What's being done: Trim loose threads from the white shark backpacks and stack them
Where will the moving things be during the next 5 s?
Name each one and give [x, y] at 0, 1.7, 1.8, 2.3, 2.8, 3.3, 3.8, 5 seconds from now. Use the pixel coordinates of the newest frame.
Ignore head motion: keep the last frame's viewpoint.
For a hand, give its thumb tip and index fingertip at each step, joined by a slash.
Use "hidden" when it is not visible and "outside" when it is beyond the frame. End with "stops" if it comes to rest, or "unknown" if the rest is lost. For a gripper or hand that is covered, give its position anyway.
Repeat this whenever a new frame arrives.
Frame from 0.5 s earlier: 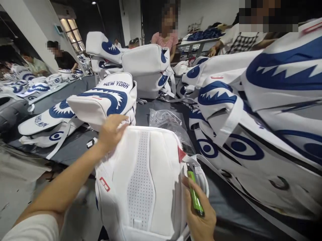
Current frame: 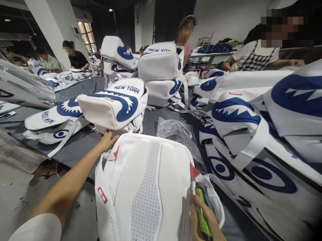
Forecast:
white shark backpack: [148, 191] [144, 190] [143, 191] [146, 187] [149, 178] [146, 172] [144, 172] outside
green thread trimming pen: [202, 214] [200, 208] [210, 216] [217, 231] [222, 234] [219, 227] [218, 221] [173, 240]
left hand: [120, 138]/[118, 131] [111, 141]/[108, 141] [110, 142]/[109, 143] [183, 206]/[182, 189] [180, 198]/[175, 185] [177, 198]/[174, 194] [177, 196]/[173, 194] [149, 204]/[141, 201]
right hand: [191, 211]/[196, 200] [192, 209]/[197, 199] [195, 211]/[205, 201] [204, 222]/[210, 212] [208, 218]/[206, 210] [200, 208]/[197, 208] [200, 204]/[197, 206] [167, 228]/[156, 218]

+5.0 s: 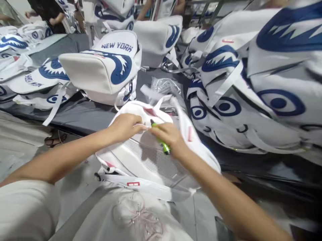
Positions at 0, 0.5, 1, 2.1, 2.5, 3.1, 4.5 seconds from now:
white shark backpack: [156, 154] [153, 144] [152, 140] [149, 140] [149, 140] [154, 143] [153, 140]
green thread trimming pen: [160, 137] [162, 142] [166, 134] [162, 131] [161, 131] [148, 128] [141, 127]
left hand: [146, 124]/[140, 125] [149, 126]/[160, 103] [150, 123]/[160, 106] [150, 121]/[158, 110] [150, 120]/[157, 110] [135, 122]/[149, 102] [132, 119]/[148, 104]
right hand: [157, 133]/[150, 130] [153, 143]/[151, 135] [160, 136]/[156, 128] [156, 132]/[151, 129] [154, 131]/[150, 129] [143, 128]/[139, 123] [137, 125]/[134, 122]

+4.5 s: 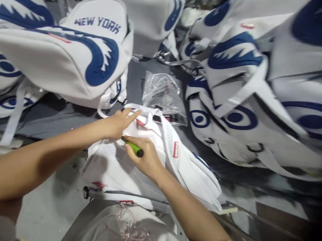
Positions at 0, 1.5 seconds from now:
white shark backpack: [148, 164] [156, 165]
green thread trimming pen: [133, 147] [198, 113]
right hand: [127, 144]/[123, 139] [190, 115]/[184, 112]

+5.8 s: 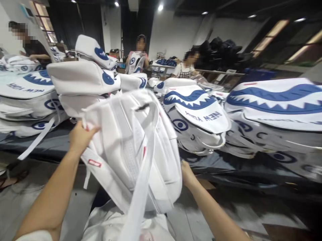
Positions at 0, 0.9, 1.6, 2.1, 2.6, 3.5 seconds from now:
white shark backpack: [133, 154] [132, 149] [135, 142] [129, 140] stops
green thread trimming pen: hidden [156, 151] [164, 152] [154, 145] [149, 143] [169, 145]
left hand: [101, 132]/[92, 132] [129, 132]/[130, 124] [145, 127]/[140, 123] [147, 137]/[143, 135] [145, 132]/[143, 127] [149, 144]/[145, 138]
right hand: [175, 157]/[174, 164] [152, 150]/[152, 150] [170, 145]/[158, 151] [156, 142]/[148, 141] [150, 137]/[149, 139] [158, 142]/[159, 143]

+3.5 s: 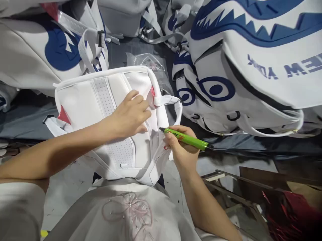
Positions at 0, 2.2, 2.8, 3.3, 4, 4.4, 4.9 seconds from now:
white shark backpack: [113, 124] [135, 169] [132, 153] [135, 145] [132, 141] [129, 137] [128, 141]
green thread trimming pen: [186, 139] [152, 165] [147, 154] [153, 144] [149, 129] [147, 128] [146, 130]
left hand: [149, 129]/[143, 120] [128, 148]/[124, 142] [130, 122]/[152, 89] [133, 122]/[154, 93] [138, 115]/[148, 93] stops
right hand: [165, 133]/[167, 129] [140, 149]/[133, 143] [136, 147]/[130, 141] [140, 140]/[137, 129] [142, 129]/[141, 124] [142, 129]/[137, 126] [138, 128]/[136, 126]

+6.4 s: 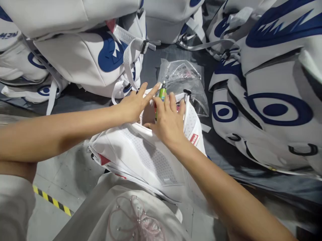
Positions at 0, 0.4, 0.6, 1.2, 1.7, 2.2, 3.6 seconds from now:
green thread trimming pen: [161, 96] [160, 94] [160, 93] [150, 125] [149, 126] [148, 128] [200, 103]
left hand: [137, 120]/[157, 84] [136, 115]/[155, 86] [135, 112]/[153, 89] [134, 114]/[156, 89] [134, 112]/[156, 89] [135, 112]/[155, 89] [127, 112]/[140, 90]
right hand: [148, 116]/[153, 96] [148, 111]/[153, 96] [151, 109]/[154, 95] [148, 126]/[144, 121] [149, 128]/[146, 125] [148, 128]/[144, 123] [199, 105]/[195, 106]

